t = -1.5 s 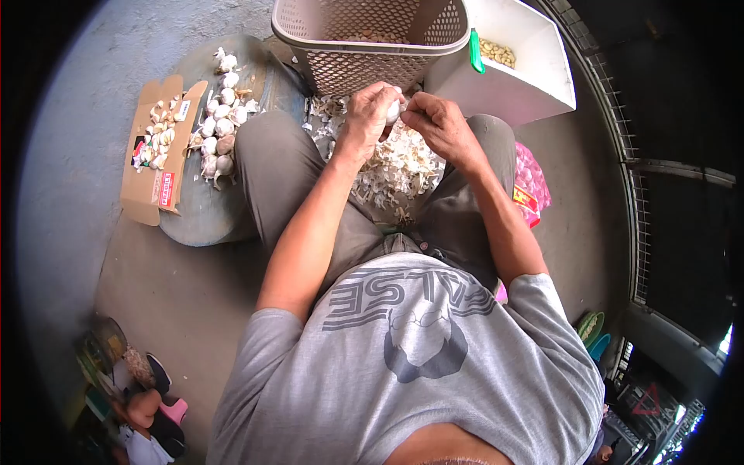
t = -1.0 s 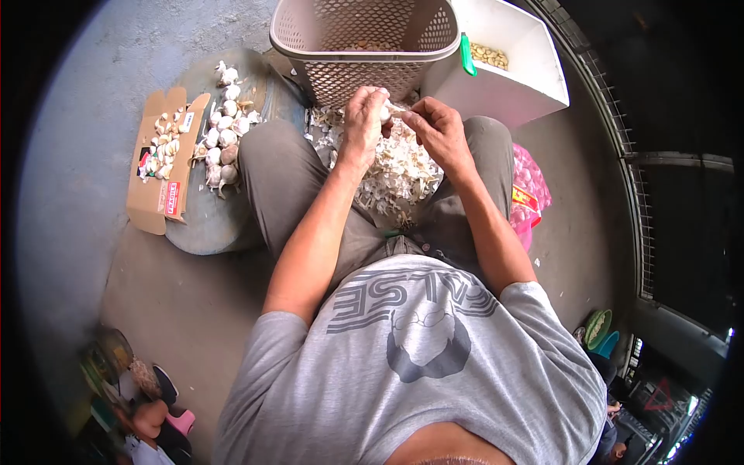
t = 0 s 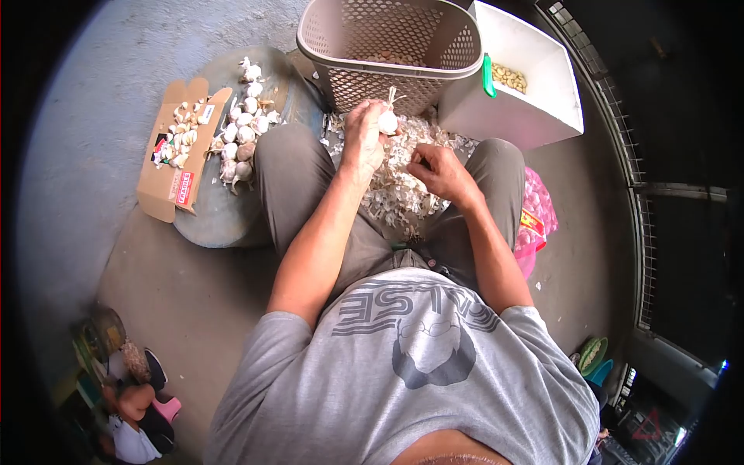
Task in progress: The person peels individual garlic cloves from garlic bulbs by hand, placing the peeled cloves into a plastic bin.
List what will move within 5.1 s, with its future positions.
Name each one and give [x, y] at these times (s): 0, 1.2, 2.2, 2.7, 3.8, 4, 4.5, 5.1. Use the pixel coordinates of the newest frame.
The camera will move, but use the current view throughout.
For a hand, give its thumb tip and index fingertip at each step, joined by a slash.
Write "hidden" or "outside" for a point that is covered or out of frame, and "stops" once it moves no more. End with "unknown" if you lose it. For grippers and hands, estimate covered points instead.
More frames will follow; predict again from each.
white garlic bulb: [387, 123] [399, 136] [421, 142] [423, 134] [420, 133] [418, 138] [417, 145] [421, 129]
left hand: [381, 104]/[386, 104] [388, 119]/[395, 116] [383, 108]/[389, 113] [414, 129]/[414, 124] [413, 126]/[415, 123] [412, 127]/[413, 128] [403, 124]/[408, 128] [415, 121]/[420, 121]
right hand: [412, 168]/[419, 167] [399, 161]/[402, 160] [409, 149]/[414, 127] [411, 146]/[415, 120] [424, 130]/[415, 119] [417, 130]/[408, 129] [415, 142]/[423, 131] [429, 125]/[423, 112]

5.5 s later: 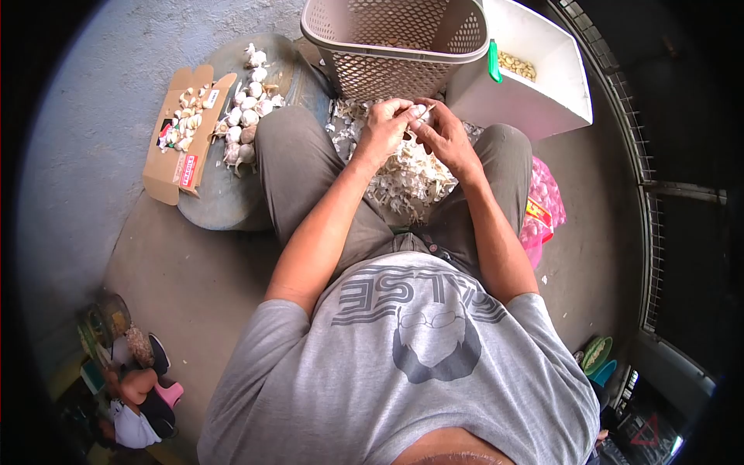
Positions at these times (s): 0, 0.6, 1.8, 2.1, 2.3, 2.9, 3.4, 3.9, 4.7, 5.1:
white garlic bulb: [418, 115] [415, 115] [395, 179] [405, 185] [404, 190] [402, 183] [403, 180] [396, 184] [405, 188] [405, 189]
garlic clove: hidden hidden hidden [408, 161] [409, 165] [421, 146] [416, 153] [415, 160] [424, 155] [419, 155]
left hand: [417, 109]/[421, 112] [414, 106]/[418, 112] [390, 138]/[403, 148] [400, 151]/[411, 155] [404, 155]/[411, 159] [416, 150]/[417, 150] [413, 153]/[414, 153] [406, 150]/[409, 157] [421, 154]/[427, 150] [418, 156]/[418, 154]
right hand: [413, 121]/[417, 106] [420, 107]/[423, 106] [411, 186]/[414, 152] [412, 162]/[411, 153] [412, 167]/[409, 167] [432, 144]/[428, 143] [417, 152]/[415, 154] [415, 161]/[418, 159] [430, 147]/[427, 155] [427, 146]/[424, 164]

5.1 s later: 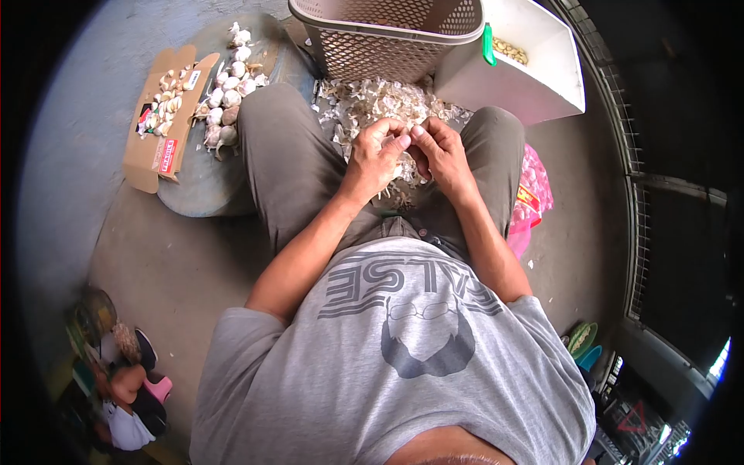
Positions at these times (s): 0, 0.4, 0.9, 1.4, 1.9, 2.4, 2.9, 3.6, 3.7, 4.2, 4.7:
white garlic bulb: [395, 170] [392, 163] [385, 162] stops
garlic clove: [410, 135] [416, 133] [447, 51] hidden hidden hidden hidden hidden hidden hidden hidden
garlic clove: hidden hidden hidden [392, 124] [407, 124] [396, 129] [401, 121] [409, 121] [404, 109] [415, 10] hidden
left hand: [409, 135]/[409, 134] [400, 123]/[405, 127] [393, 124]/[405, 125] [387, 121]/[399, 125] [399, 125]/[405, 127] [388, 124]/[393, 129] [400, 131]/[403, 126] [400, 132]/[402, 133] [399, 134]/[401, 134] [386, 120]/[400, 119] [359, 102]/[375, 94]
right hand: [419, 126]/[416, 144] [424, 122]/[415, 136] [472, 53]/[455, 43] [394, 134]/[395, 115] [411, 117]/[415, 120] [405, 123]/[397, 121] [410, 119]/[405, 114] [409, 123]/[409, 117] [406, 110]/[403, 103] [434, 31]/[438, 12] [384, 150]/[378, 138]

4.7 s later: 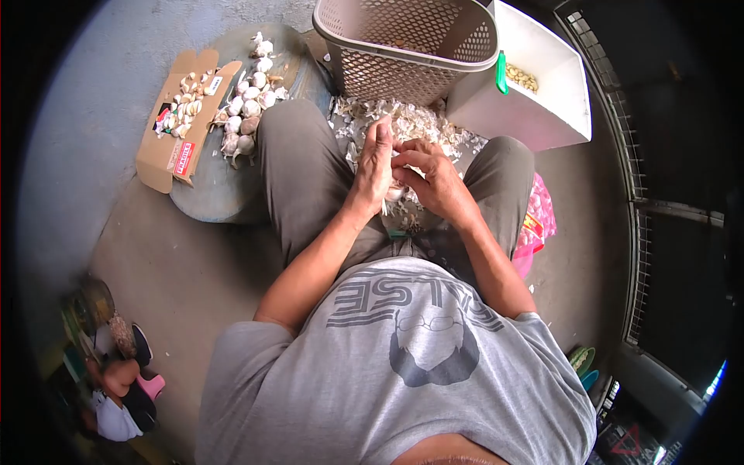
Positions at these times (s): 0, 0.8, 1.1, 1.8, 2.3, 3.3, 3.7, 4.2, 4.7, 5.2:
white garlic bulb: [395, 186] [415, 161] [401, 159] [403, 157] [403, 161] [409, 155] [412, 163] [401, 162] stops
left hand: [379, 126]/[393, 118] [407, 138]/[416, 150] [394, 134]/[403, 143] [393, 134]/[410, 142] [397, 138]/[414, 152] [397, 134]/[414, 140] [412, 142]/[418, 155] [399, 134]/[405, 148] stops
right hand: [400, 174]/[395, 162] [420, 139]/[421, 145] [408, 152]/[412, 151] [411, 154]/[414, 143] [410, 157]/[415, 156] [413, 146]/[415, 156] [481, 421]/[492, 395] [499, 384]/[502, 352] [535, 393]/[535, 356] [498, 387]/[488, 348]

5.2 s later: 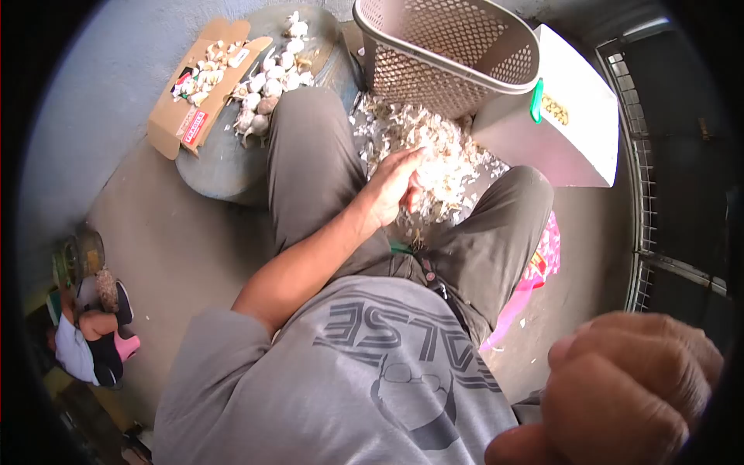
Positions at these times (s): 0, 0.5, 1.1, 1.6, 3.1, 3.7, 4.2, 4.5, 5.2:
left hand: [424, 149]/[426, 165] [417, 142]/[432, 161] [410, 138]/[417, 165] [411, 135]/[423, 158] [423, 150]/[421, 166] [434, 151]/[432, 165] [440, 162]/[439, 170] [437, 163]/[438, 170] [430, 159]/[431, 168]
right hand: [475, 445]/[475, 408] [426, 186]/[431, 166] [409, 174]/[422, 176] [412, 172]/[422, 172] [437, 161]/[426, 174] [454, 161]/[442, 159] [453, 163]/[447, 155] [455, 163]/[450, 154] [448, 164]/[442, 155]

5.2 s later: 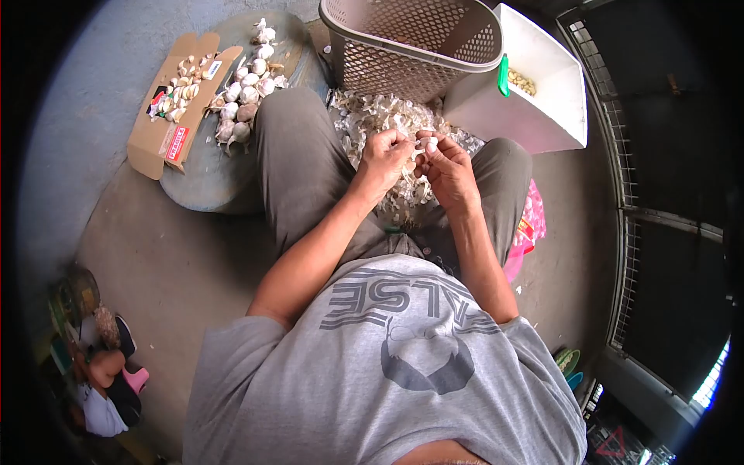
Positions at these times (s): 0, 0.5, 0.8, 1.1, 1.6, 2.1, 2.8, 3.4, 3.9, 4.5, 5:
white garlic bulb: [407, 164] [404, 165] [401, 163] [402, 161] hidden hidden hidden [394, 153] [396, 156] [397, 147] [402, 148]
garlic clove: [430, 145] [418, 143] [412, 144] [416, 147] [416, 149] [418, 150] [429, 140] [432, 115] [431, 103] hidden hidden
left hand: [411, 142]/[413, 150] [417, 139]/[419, 148] [409, 141]/[411, 147] [412, 141]/[414, 147] [414, 147]/[414, 150] [413, 149]/[412, 153] [413, 143]/[412, 153] [395, 131]/[401, 133] [401, 136]/[407, 137] [389, 122]/[407, 136] [398, 121]/[412, 141]
right hand: [429, 144]/[422, 136] [412, 154]/[415, 137] [416, 155]/[412, 137] [418, 154]/[415, 139] [416, 156]/[413, 142] [418, 157]/[413, 140] [428, 144]/[429, 131] [431, 116]/[425, 105] [438, 110]/[427, 95] [399, 146]/[404, 144] [411, 140]/[415, 146]

